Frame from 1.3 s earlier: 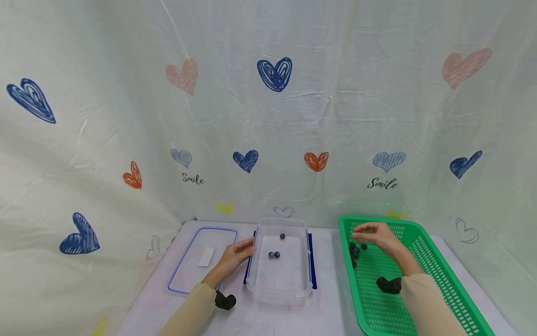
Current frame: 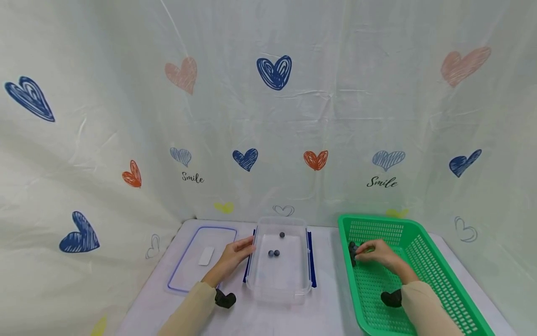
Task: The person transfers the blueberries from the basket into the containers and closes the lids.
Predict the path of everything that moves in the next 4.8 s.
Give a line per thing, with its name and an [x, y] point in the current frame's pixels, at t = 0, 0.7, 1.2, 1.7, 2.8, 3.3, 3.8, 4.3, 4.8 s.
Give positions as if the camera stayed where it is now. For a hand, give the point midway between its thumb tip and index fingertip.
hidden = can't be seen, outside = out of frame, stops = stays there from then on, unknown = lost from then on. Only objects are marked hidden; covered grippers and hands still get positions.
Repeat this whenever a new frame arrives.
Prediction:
blueberry: [353, 264] [354, 265] [354, 259] [355, 250] [353, 229] [343, 224] [334, 222] [326, 221] [316, 220]
right hand: [356, 259] [353, 266] [355, 261] [357, 256] [352, 231] [342, 226] [332, 223] [324, 223] [314, 221]

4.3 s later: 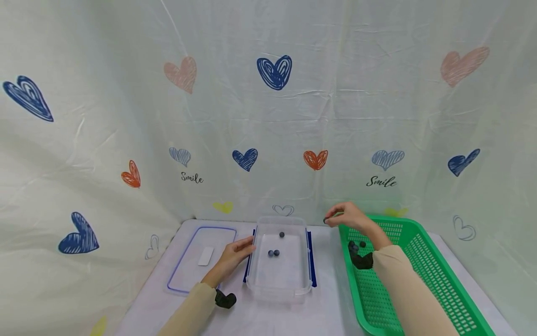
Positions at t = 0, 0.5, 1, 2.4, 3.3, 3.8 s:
blueberry: [326, 220] [316, 220] [305, 220] [287, 228] [298, 262] [298, 262]
right hand: [324, 222] [314, 221] [303, 222] [285, 230] [290, 227] [304, 219]

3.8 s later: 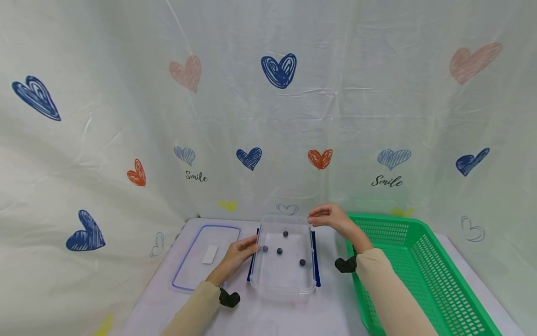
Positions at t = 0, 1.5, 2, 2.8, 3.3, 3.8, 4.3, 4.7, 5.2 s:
right hand: [308, 219] [359, 222] [365, 227] [368, 231] [369, 234] [370, 240] [371, 243] stops

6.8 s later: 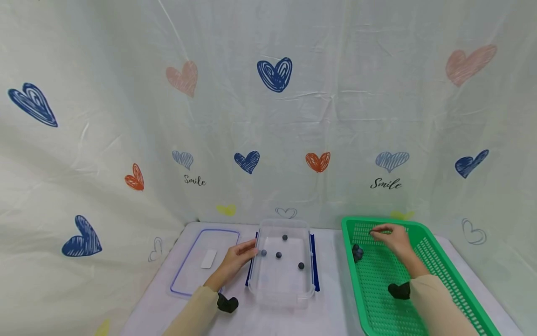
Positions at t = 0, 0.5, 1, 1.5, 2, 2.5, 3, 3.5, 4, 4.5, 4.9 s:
blueberry: [372, 232] [372, 227] [364, 223] [350, 222] [335, 222] [317, 225] [303, 229] [298, 234] [297, 239] [297, 243] [303, 259]
right hand: [372, 235] [371, 229] [363, 223] [350, 222] [334, 223] [316, 226] [302, 231] [296, 235] [296, 241] [295, 245] [295, 246]

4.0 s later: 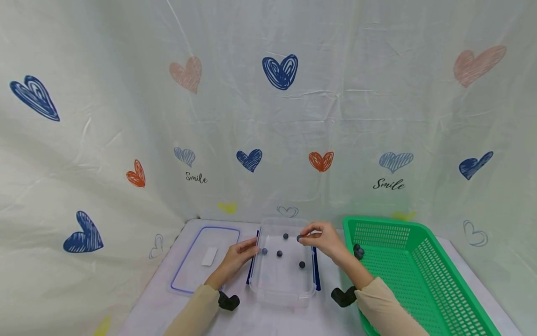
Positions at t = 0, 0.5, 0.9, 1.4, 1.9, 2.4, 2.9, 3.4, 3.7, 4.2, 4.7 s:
blueberry: [299, 238] [298, 243] [304, 259] stops
right hand: [298, 240] [297, 244] [297, 245] [301, 240] [311, 231] [329, 224] [348, 224] [361, 228] [365, 232] [367, 240] [367, 246]

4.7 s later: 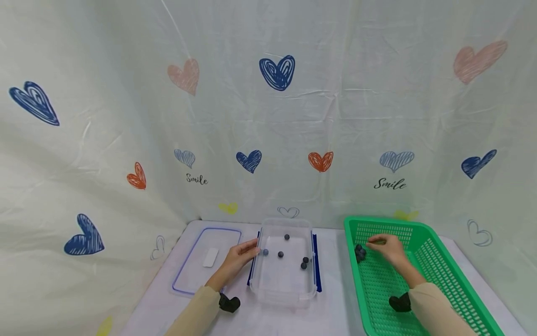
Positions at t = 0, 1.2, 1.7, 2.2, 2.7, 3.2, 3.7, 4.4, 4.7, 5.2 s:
blueberry: [363, 252] [362, 252] [363, 251] [368, 248] [366, 242] [364, 237] [361, 232] [350, 227] [345, 227] [334, 227]
right hand: [368, 246] [365, 253] [365, 253] [369, 248] [367, 244] [364, 238] [360, 233] [350, 227] [344, 226] [333, 227]

